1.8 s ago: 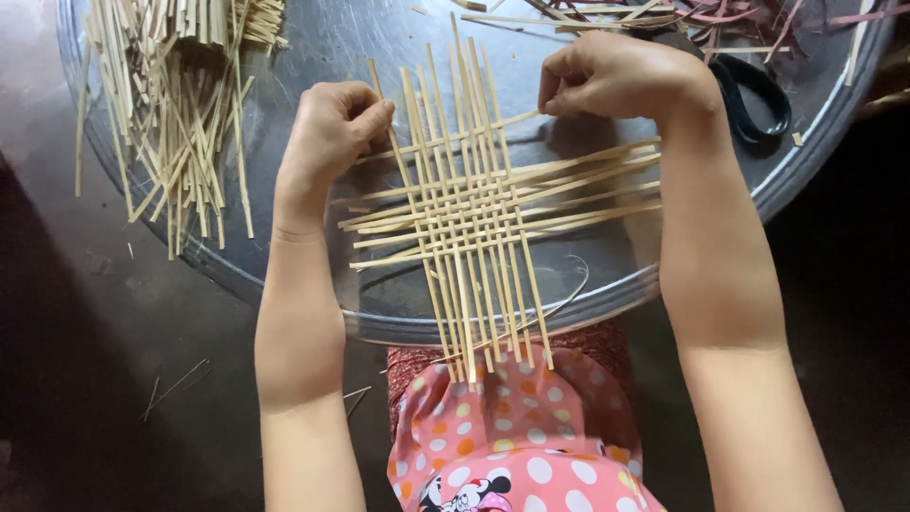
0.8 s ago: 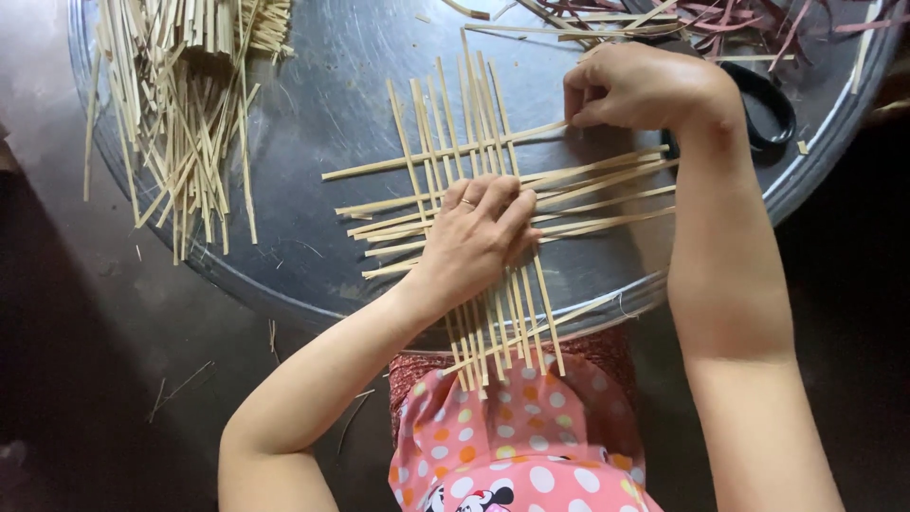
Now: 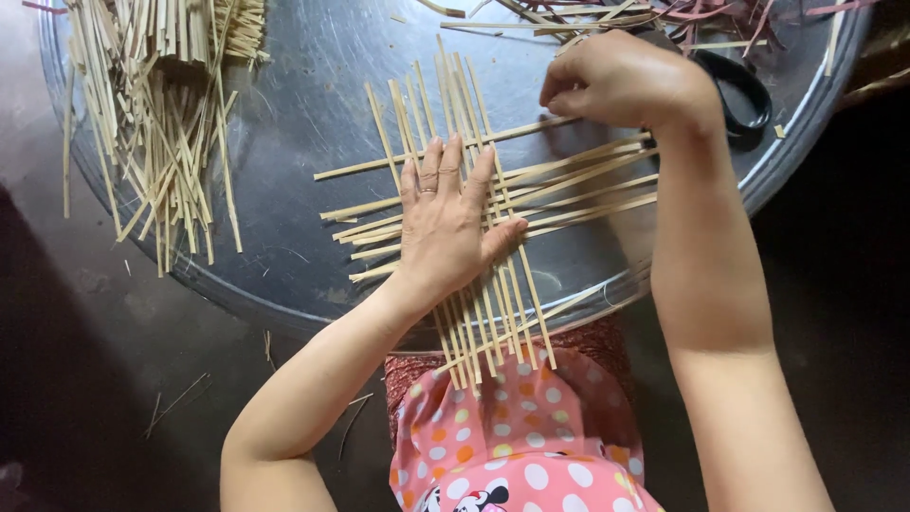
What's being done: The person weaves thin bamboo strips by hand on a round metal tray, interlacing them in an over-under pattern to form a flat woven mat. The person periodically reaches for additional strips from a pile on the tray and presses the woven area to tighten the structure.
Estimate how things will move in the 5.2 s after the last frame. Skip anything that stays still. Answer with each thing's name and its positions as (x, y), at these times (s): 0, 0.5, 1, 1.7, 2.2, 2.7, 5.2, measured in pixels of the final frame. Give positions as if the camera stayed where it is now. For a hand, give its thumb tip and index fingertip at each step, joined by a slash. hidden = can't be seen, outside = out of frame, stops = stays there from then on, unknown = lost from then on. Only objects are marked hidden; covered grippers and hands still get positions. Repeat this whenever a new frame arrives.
thin bamboo strip: (466, 144) (475, 152) (479, 163) (480, 167) (481, 166) (494, 162) (486, 164)
left hand: (524, 223)/(490, 150) (523, 227)/(475, 145) (526, 228)/(475, 148) (527, 228)/(476, 154) (523, 230)/(475, 160) (525, 237)/(470, 186) unknown
right hand: (557, 107)/(548, 108) (498, 165)/(491, 144) (490, 194)/(501, 156) (498, 179)/(498, 163) (488, 222)/(508, 166) (485, 218)/(490, 167) (490, 176)/(474, 170)

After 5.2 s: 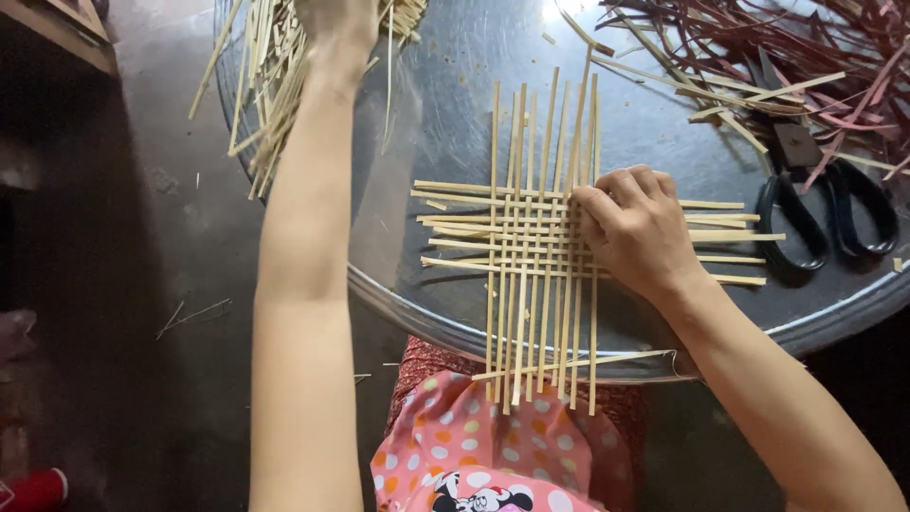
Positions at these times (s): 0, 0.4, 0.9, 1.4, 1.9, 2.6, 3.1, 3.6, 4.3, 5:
bunch of long bamboo strips: hidden hidden outside outside (293, 134) (387, 93) stops
right hand: (588, 206)/(576, 196) (523, 189)/(509, 183) (347, 93)/(343, 70) (326, 93)/(326, 34) (367, 87)/(325, 35) (556, 174)/(548, 169) (539, 204)/(545, 192) (536, 200)/(544, 191) (542, 237)/(554, 202) (542, 241)/(555, 211)

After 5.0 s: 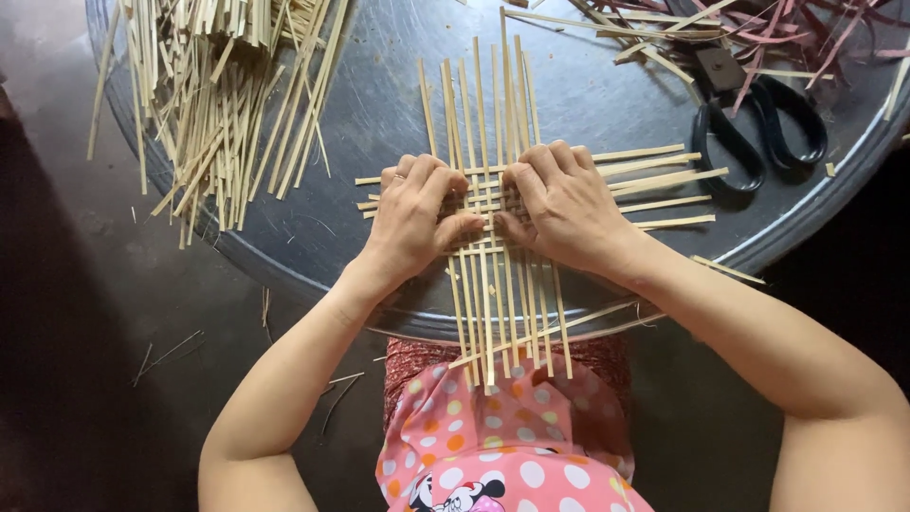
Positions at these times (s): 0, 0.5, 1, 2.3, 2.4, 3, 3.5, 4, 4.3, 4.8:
bunch of long bamboo strips: (303, 97) (303, 97) (303, 97) (303, 97) (303, 97) (303, 97) (308, 85) (298, 57) (304, 61) (307, 81)
left hand: (483, 221)/(462, 189) (484, 220)/(462, 187) (441, 177)/(450, 173) (499, 214)/(473, 176) (498, 213)/(473, 176) (488, 203)/(465, 161) (344, 55)/(325, 52) (304, 63)/(303, 72) (296, 65)/(299, 77) (310, 50)/(318, 48)
right hand: (501, 216)/(508, 183) (505, 214)/(511, 184) (550, 168)/(541, 161) (510, 203)/(519, 165) (510, 203)/(519, 166) (508, 206)/(519, 169) (516, 206)/(527, 167) (446, 117)/(440, 113) (454, 137)/(448, 131) (459, 137)/(449, 131)

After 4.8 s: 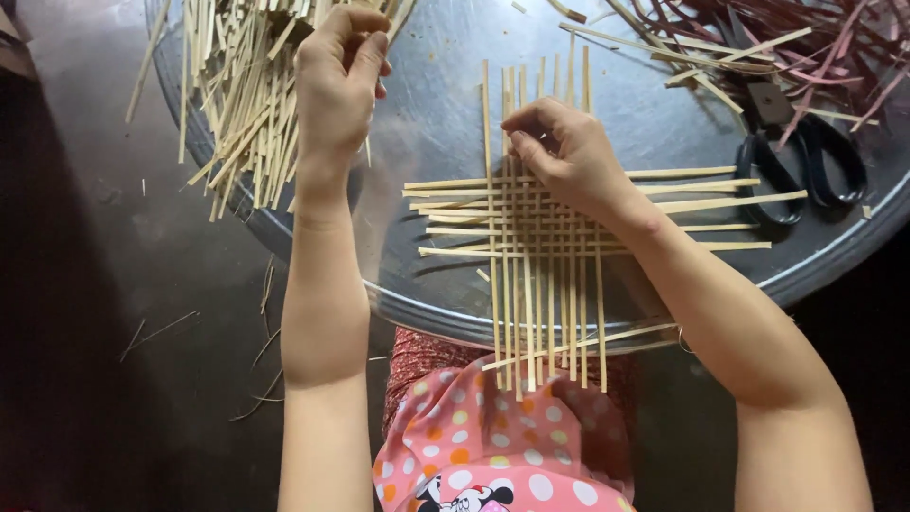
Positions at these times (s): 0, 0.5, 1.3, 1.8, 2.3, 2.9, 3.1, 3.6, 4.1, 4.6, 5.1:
woven bamboo mat: (542, 218) (546, 216) (547, 218) (551, 220) (549, 221) (558, 219) (558, 220) (564, 222) (570, 227) (554, 210) (555, 219)
bunch of long bamboo strips: (363, 68) (343, 100) stops
thin bamboo strip: hidden (517, 51) (518, 43) (518, 35) (513, 25) (478, 5) (595, 64) (608, 59) (647, 74) (570, 48) (603, 60)
left hand: (384, 34)/(392, 34) (501, 84)/(486, 54) (501, 71)/(500, 66) (495, 62)/(496, 54) (497, 58)/(498, 41) (475, 42)/(481, 42) (513, 124)/(522, 117) (520, 112)/(519, 130) (534, 117)/(542, 121) (510, 98)/(506, 105) (517, 104)/(520, 107)
right hand: (514, 137)/(504, 131) (545, 130)/(526, 126) (538, 137)/(519, 132) (533, 142)/(520, 148) (522, 139)/(514, 140) (520, 144)/(520, 147) (518, 143)/(515, 143) (576, 115)/(546, 110) (534, 119)/(539, 130) (546, 134)/(546, 130) (555, 121)/(571, 125)

